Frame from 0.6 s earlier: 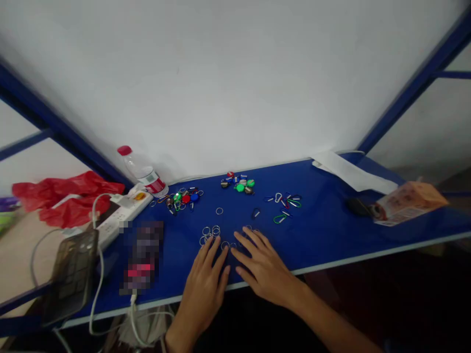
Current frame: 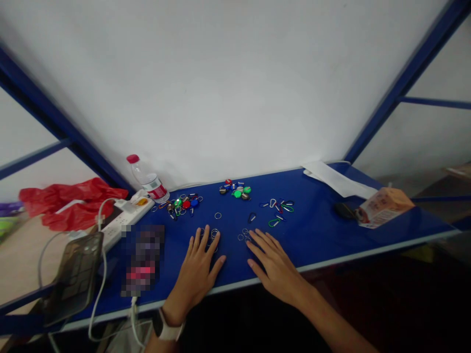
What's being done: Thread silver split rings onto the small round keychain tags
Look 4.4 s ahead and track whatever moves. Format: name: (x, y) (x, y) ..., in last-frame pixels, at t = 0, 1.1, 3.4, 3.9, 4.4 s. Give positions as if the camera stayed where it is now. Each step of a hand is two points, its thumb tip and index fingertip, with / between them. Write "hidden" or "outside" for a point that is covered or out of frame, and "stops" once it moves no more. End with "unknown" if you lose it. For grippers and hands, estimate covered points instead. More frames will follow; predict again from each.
left hand: (221, 258)/(220, 233) (249, 260)/(248, 234) unknown
right hand: (252, 259)/(246, 242) (262, 261)/(254, 251) unknown

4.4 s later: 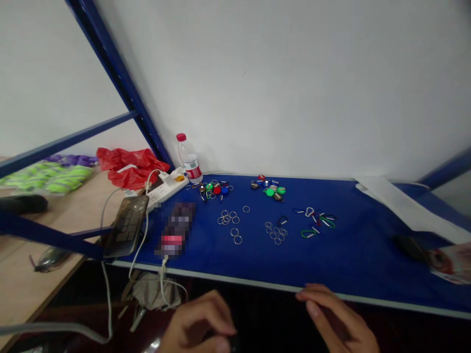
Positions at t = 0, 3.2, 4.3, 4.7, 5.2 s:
large silver split ring: (238, 239) (239, 237) (277, 239) stops
left hand: (227, 333)/(226, 324) (245, 252)/(251, 248) (252, 228)/(253, 207) (254, 199)/(253, 191) (225, 185)/(227, 179)
right hand: (313, 306)/(303, 294) (302, 244)/(294, 237) (274, 191)/(272, 194) (283, 191)/(282, 195) (287, 189)/(287, 194)

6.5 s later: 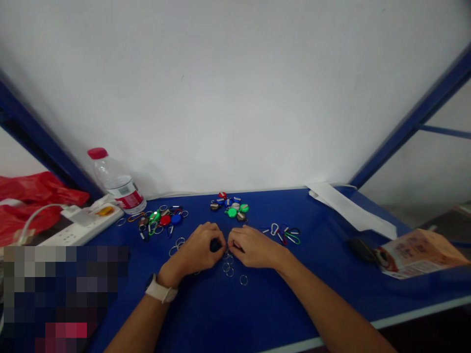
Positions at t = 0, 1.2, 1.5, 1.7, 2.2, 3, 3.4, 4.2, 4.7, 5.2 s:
black round keychain tag: (241, 217) (243, 216) (235, 218) (224, 223) (219, 224) (219, 223) (217, 223) (217, 224) (218, 225) (220, 226)
left hand: (223, 247)/(225, 250) (223, 241)/(222, 243) (224, 235)/(225, 218) (227, 235)/(227, 220) (223, 231)/(226, 217) (224, 230)/(225, 215) (221, 229)/(223, 215) (222, 229)/(224, 215) stops
right hand: (232, 248)/(233, 250) (240, 219)/(246, 216) (233, 221)/(237, 219) (226, 228)/(228, 227) (233, 240)/(233, 236) (234, 234)/(235, 236) (232, 232)/(229, 225) (231, 232)/(229, 228) (232, 232)/(232, 230) (231, 234)/(233, 233)

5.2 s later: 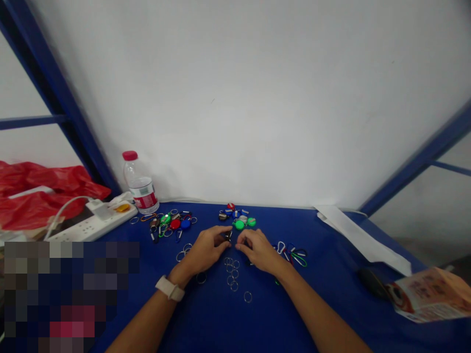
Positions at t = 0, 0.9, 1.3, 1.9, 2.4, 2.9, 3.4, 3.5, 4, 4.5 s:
left hand: (230, 243)/(234, 227) (236, 248)/(238, 239) (236, 250)/(238, 241) (236, 248)/(239, 239) (231, 252)/(239, 240) (232, 254)/(240, 241) (239, 255)/(242, 242) (239, 256)/(242, 242) (238, 248)/(240, 234) (239, 249)/(240, 234)
right hand: (237, 246)/(239, 246) (237, 240)/(236, 242) (236, 240)/(235, 243) (237, 238)/(236, 242) (240, 234)/(239, 238) (240, 234)/(239, 238) (242, 233)/(241, 236) (243, 232)/(242, 235) (236, 245)/(242, 250) (235, 244)/(241, 250)

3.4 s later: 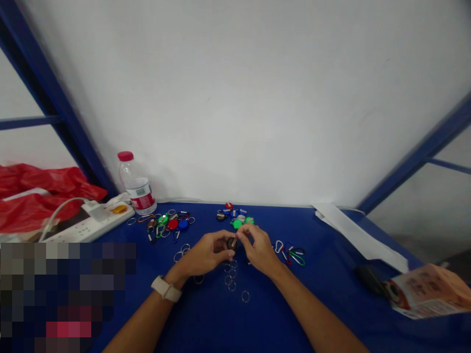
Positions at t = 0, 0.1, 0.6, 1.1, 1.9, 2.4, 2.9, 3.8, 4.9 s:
black round keychain tag: (231, 242) (232, 241) (229, 237) (230, 237) (221, 230) (220, 233) (221, 233) (226, 245) (228, 248)
dark carabiner clip: hidden hidden hidden hidden (250, 258) (246, 247) (243, 236) (236, 238) (234, 238)
small silver split ring: (236, 235) (237, 235) (234, 237) (234, 237) (225, 230) hidden hidden (229, 237) (230, 239)
left hand: (237, 255)/(240, 242) (237, 255)/(240, 242) (236, 248)/(238, 234) (236, 249)/(237, 234) (228, 236)/(228, 224) (224, 224)/(227, 227) (225, 225)/(227, 228) (230, 234)/(231, 232) (232, 239)/(233, 237)
right hand: (240, 233)/(239, 236) (241, 232)/(240, 235) (233, 244)/(240, 249) (233, 244)/(239, 249) (250, 268)/(250, 255) (246, 253)/(250, 252) (241, 238)/(241, 237) (238, 235)/(235, 227) (234, 241)/(236, 251)

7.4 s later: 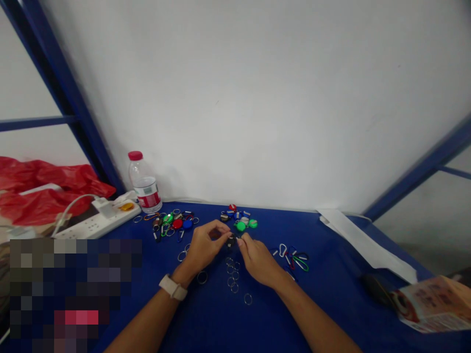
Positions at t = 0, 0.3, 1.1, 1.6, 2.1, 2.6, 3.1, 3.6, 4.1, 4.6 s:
black round keychain tag: (230, 243) (229, 241) (228, 237) (229, 237) (228, 237) (230, 240) (225, 235) (219, 231) (216, 231) hidden
left hand: (232, 233)/(229, 233) (230, 231)/(229, 230) (234, 241)/(236, 233) (234, 241)/(238, 233) (232, 239)/(237, 230) (236, 245)/(237, 239) (230, 237)/(233, 229) (227, 231)/(224, 227) (228, 229)/(222, 229) (226, 226)/(225, 221)
right hand: (239, 241)/(240, 247) (240, 239)/(240, 245) (238, 241)/(239, 246) (243, 236)/(242, 241) (239, 241)/(239, 249) (246, 233)/(247, 244) (239, 239)/(241, 250) (252, 235)/(253, 243) (257, 236)/(259, 243) (261, 237)/(261, 244)

